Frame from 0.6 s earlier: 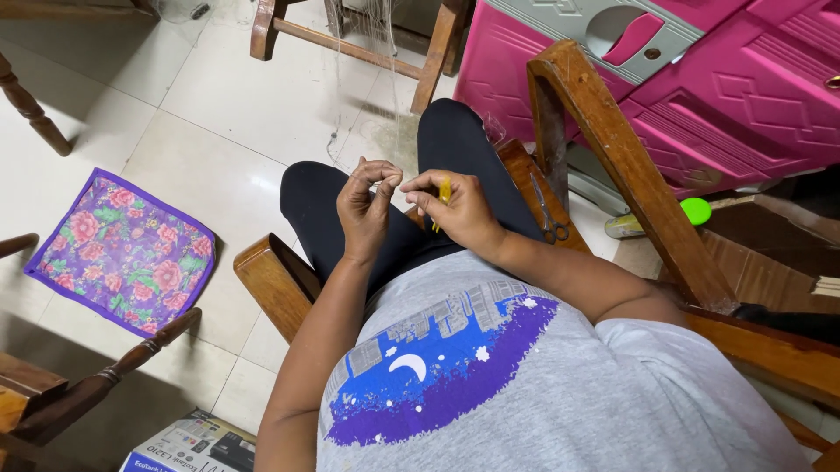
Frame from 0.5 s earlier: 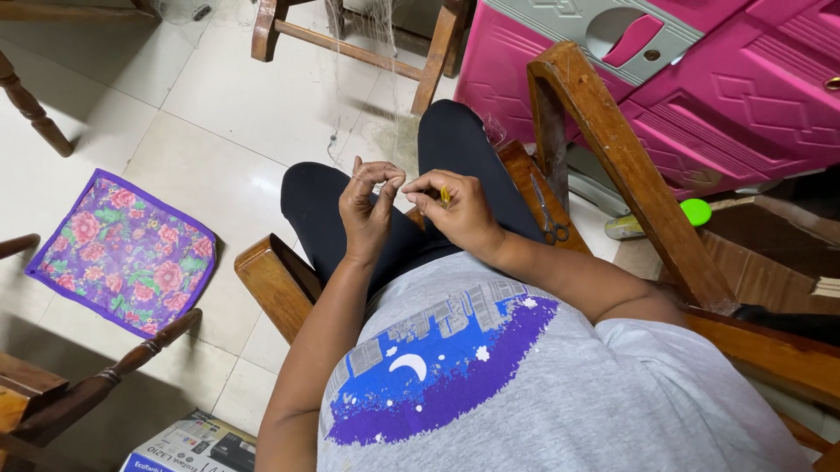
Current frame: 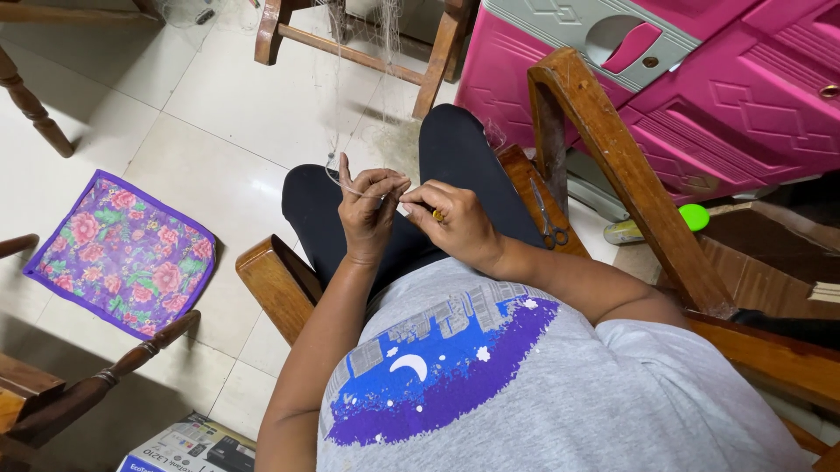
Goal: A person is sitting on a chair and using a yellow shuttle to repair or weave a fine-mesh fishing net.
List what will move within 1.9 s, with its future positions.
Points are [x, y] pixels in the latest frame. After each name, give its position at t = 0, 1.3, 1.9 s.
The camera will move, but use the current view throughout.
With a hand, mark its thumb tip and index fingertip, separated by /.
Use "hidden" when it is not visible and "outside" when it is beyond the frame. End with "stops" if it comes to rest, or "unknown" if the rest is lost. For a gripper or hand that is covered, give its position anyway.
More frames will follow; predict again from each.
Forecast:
yellow netting shuttle: [437, 215] [400, 153] [435, 138]
left hand: [407, 181]/[405, 179] [380, 171]/[382, 173] [385, 174]/[386, 174]
right hand: [405, 205]/[399, 204] [421, 146]/[396, 143] [425, 141]/[419, 150]

